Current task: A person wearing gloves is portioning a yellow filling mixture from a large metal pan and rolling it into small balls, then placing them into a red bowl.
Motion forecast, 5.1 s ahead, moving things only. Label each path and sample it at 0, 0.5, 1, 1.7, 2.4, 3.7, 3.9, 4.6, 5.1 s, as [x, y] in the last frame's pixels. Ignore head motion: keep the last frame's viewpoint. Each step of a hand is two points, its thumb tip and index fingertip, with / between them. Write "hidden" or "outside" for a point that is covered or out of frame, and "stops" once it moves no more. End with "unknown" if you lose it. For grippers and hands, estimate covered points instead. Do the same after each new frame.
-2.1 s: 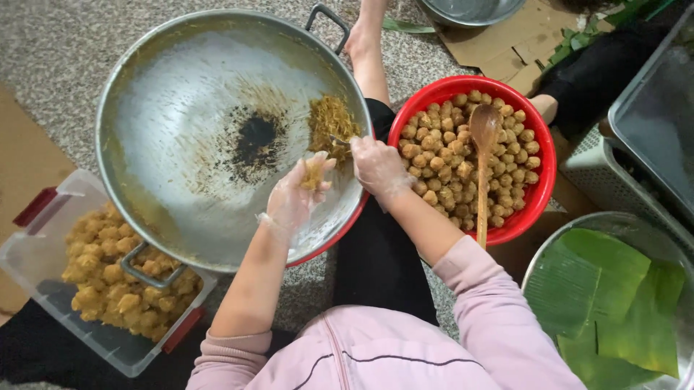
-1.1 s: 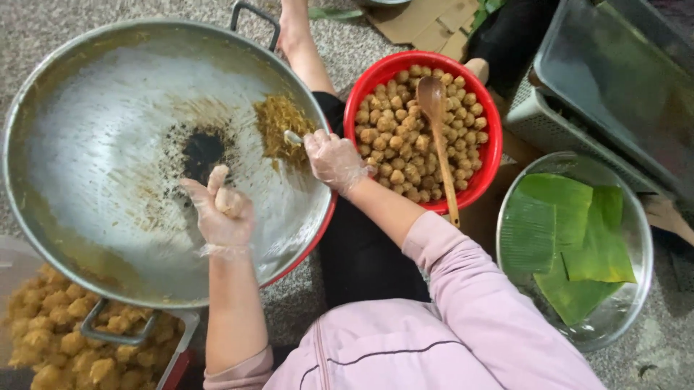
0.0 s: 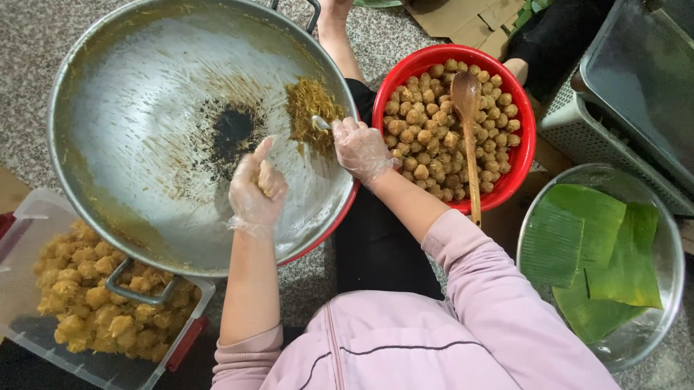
small metal spoon: [322, 124] [320, 119] [318, 129] [320, 148] [313, 148] [297, 221] [282, 217] [300, 210] [290, 144]
yellow filling ball: [265, 182] [258, 172] [250, 173] [43, 342] hidden hidden hidden hidden hidden
yellow filling ball: hidden hidden hidden hidden hidden [287, 227] [271, 223] [286, 221] [251, 215]
left hand: [242, 152]/[264, 137] [259, 156]/[251, 140] [231, 154]/[235, 139] [46, 329]/[8, 330] [98, 276]/[76, 265] [205, 232]/[203, 214] [217, 219]/[236, 209] [292, 200]/[289, 203] [245, 193]/[252, 186]
right hand: [339, 132]/[340, 128] [341, 134]/[337, 120] [349, 143]/[325, 125] [334, 157]/[338, 157] [330, 149]/[333, 150] [307, 218]/[298, 221] [301, 212]/[286, 214] [315, 209]/[307, 208] [318, 150]/[312, 147]

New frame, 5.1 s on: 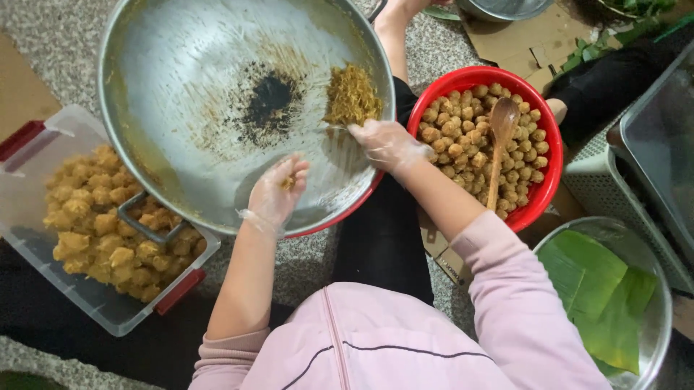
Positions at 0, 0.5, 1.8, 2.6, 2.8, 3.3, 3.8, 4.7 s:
small metal spoon: [338, 128] [357, 175] [360, 140] [321, 191] [310, 184] [312, 193] [333, 145] [321, 198]
yellow filling ball: [287, 183] [281, 180] [283, 182] [281, 186] [298, 195] [299, 201] [283, 190] [281, 180]
left hand: [289, 160]/[296, 156] [273, 157]/[283, 160] [278, 163]/[281, 159] [278, 165]/[275, 159] [289, 160]/[310, 173] [312, 174]/[310, 177] [288, 163]/[287, 151] [278, 156]/[282, 150]
right hand: [364, 141]/[359, 136] [380, 166]/[384, 176] [379, 147]/[386, 151] [340, 188]/[331, 189] [337, 189]/[328, 193] [340, 195]/[317, 183] [359, 164]/[341, 154] [334, 194]/[330, 199]

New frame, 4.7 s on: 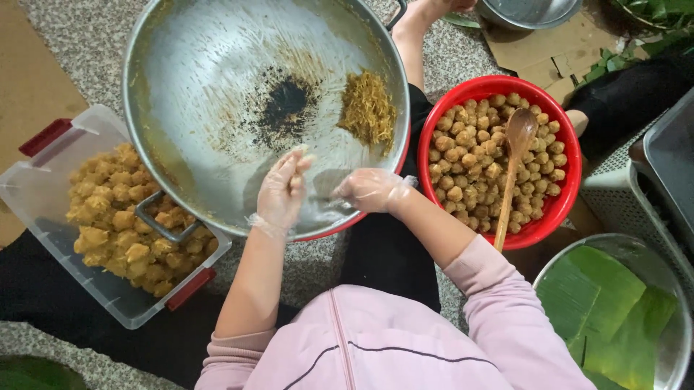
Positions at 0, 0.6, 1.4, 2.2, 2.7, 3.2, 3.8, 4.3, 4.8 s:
small metal spoon: [332, 200] [372, 138] [383, 163] [376, 157] [378, 176] [355, 178] [327, 191] [333, 188] [361, 156]
yellow filling ball: [293, 182] hidden hidden [291, 182] [279, 184] hidden hidden hidden hidden
yellow filling ball: hidden hidden hidden [368, 157] [372, 178] [344, 174] [321, 189] [319, 192] [306, 194]
left hand: [291, 159]/[295, 153] [282, 156]/[292, 160] [291, 159]/[291, 155] [286, 163]/[290, 154] [272, 161]/[272, 152] [129, 213]/[100, 194] [309, 165]/[330, 175] [315, 169]/[320, 180] [295, 174]/[312, 172]
right hand: [344, 197]/[340, 202] [396, 150]/[382, 140] [398, 158]/[378, 156] [401, 159]/[384, 161] [396, 177]/[398, 177] [378, 179]/[366, 180] [357, 192]/[329, 179] [363, 191]/[339, 179] [378, 153]/[376, 158]

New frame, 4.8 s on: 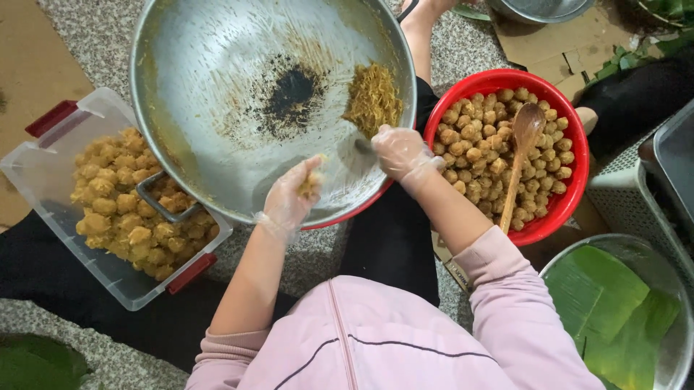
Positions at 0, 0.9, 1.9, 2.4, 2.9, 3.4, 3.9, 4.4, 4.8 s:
small metal spoon: [367, 146] [351, 143] [342, 146] [383, 114] [377, 123] [365, 169] [363, 161] stops
yellow filling ball: [310, 183] [302, 191] hidden hidden [125, 242] [118, 244] [89, 223] [67, 235] [57, 215]
yellow filling ball: hidden hidden hidden hidden hidden [356, 171] [352, 157] stops
left hand: [300, 162]/[317, 161] [303, 173]/[311, 155] [257, 165]/[253, 138] [87, 221]/[91, 210] [97, 225]/[76, 201] [86, 228]/[67, 214] [82, 229]/[65, 206] [30, 222]/[26, 202] [20, 193]/[1, 181]
right hand: [383, 144]/[381, 149] [370, 157]/[365, 149] [365, 157]/[360, 152] [393, 136]/[389, 121] [388, 137]/[381, 119] [383, 171]/[381, 171] [385, 171]/[370, 162] stops

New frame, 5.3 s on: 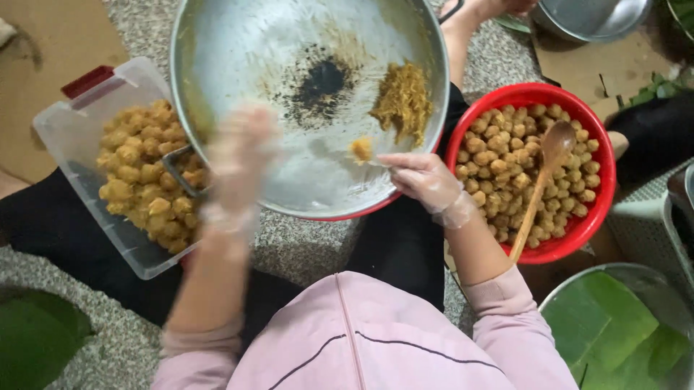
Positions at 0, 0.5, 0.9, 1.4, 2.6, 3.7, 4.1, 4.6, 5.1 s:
small metal spoon: [371, 159] [354, 180] [359, 174] [370, 147] [397, 120] [424, 124] [401, 128] [394, 134] [408, 147]
yellow filling ball: [361, 149] [348, 177] [346, 182] [320, 167] [261, 168] hidden hidden hidden hidden
left hand: [246, 117]/[256, 119] [357, 156]/[358, 168] [359, 159]/[354, 167] [314, 140]/[336, 142] [246, 144]/[265, 152] [111, 136]/[88, 125] [73, 143]/[73, 143] [159, 147]/[148, 131] [218, 156]/[219, 141]
right hand: [397, 177]/[381, 155] [385, 184]/[361, 170] [389, 183]/[365, 168] [393, 171]/[377, 153] [405, 128]/[404, 126] [439, 133]/[427, 125] [434, 144]/[417, 130] [412, 133]/[419, 137] [440, 140]/[441, 150]

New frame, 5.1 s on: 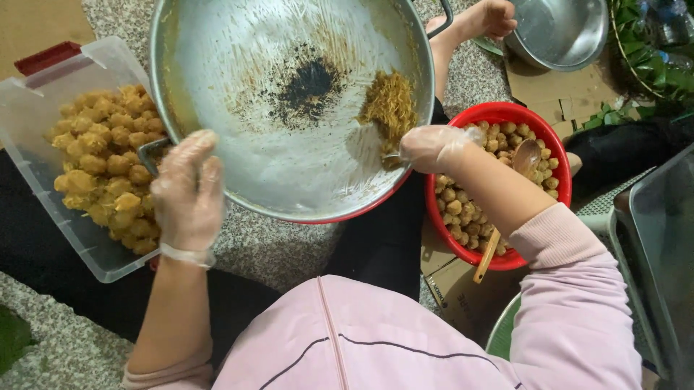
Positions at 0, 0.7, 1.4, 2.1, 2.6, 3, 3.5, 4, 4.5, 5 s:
small metal spoon: [395, 157] [382, 126] [380, 119] [376, 162] [346, 166] [388, 130] [389, 141] [349, 174] [373, 148] [368, 141]
yellow filling ball: hidden [365, 142] [356, 145] [346, 160] [338, 174] [316, 176] [310, 175] [337, 182] [328, 176] [320, 177]
left hand: [211, 155]/[212, 140] [344, 163]/[343, 150] [358, 157]/[352, 143] [350, 131]/[354, 133] [338, 144]/[344, 156] [320, 158]/[320, 150] [309, 153]/[319, 155] [327, 146]/[351, 163] [332, 153]/[338, 155] [322, 151]/[327, 142]
right hand: [426, 153]/[426, 162] [410, 147]/[387, 136] [401, 138]/[397, 136] [400, 165]/[387, 164] [380, 177]/[353, 162] [417, 148]/[405, 140] [407, 150]/[409, 154] [381, 187]/[362, 176] [399, 171]/[383, 154] [391, 162]/[378, 148]

